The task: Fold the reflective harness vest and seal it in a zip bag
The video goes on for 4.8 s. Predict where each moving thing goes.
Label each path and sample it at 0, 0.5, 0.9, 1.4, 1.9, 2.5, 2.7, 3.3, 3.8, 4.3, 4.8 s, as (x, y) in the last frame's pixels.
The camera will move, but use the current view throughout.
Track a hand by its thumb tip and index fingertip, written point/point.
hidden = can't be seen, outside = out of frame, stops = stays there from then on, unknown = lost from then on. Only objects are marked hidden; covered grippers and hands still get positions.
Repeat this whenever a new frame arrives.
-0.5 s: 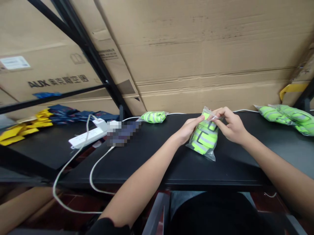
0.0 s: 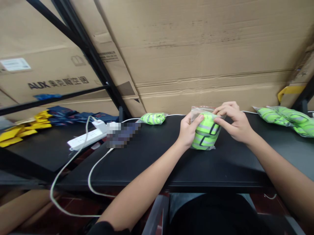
neon green reflective vest in clear zip bag: (205, 131) (208, 136) (206, 135) (205, 134) (207, 135) (207, 135) (208, 136) (213, 138) (212, 135) (213, 136) (213, 138)
left hand: (204, 115)/(204, 115) (207, 116)/(209, 116) (201, 112)/(205, 113) (200, 112)/(203, 112) (203, 113)/(206, 114) (201, 113)/(205, 114) (201, 112)/(205, 114) (204, 115)/(205, 116) (198, 116)/(196, 118) (200, 115)/(199, 119) (208, 118)/(208, 118)
right hand: (215, 120)/(218, 121) (217, 120)/(223, 120) (220, 116)/(222, 115) (219, 114)/(222, 118) (219, 116)/(221, 120) (220, 115)/(220, 118) (222, 114)/(221, 119) (221, 117)/(222, 119) (221, 116)/(222, 119) (221, 115)/(221, 118) (217, 119)/(217, 121)

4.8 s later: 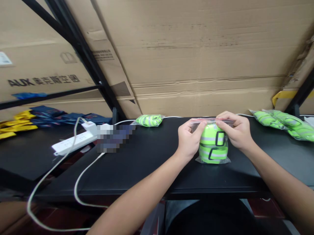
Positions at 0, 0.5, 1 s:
neon green reflective vest in clear zip bag: (213, 142) (215, 150) (222, 152)
left hand: (208, 121)/(208, 121) (213, 125)/(212, 126) (213, 127)/(216, 131)
right hand: (217, 122)/(217, 124) (214, 126)/(215, 128) (217, 126)/(222, 128)

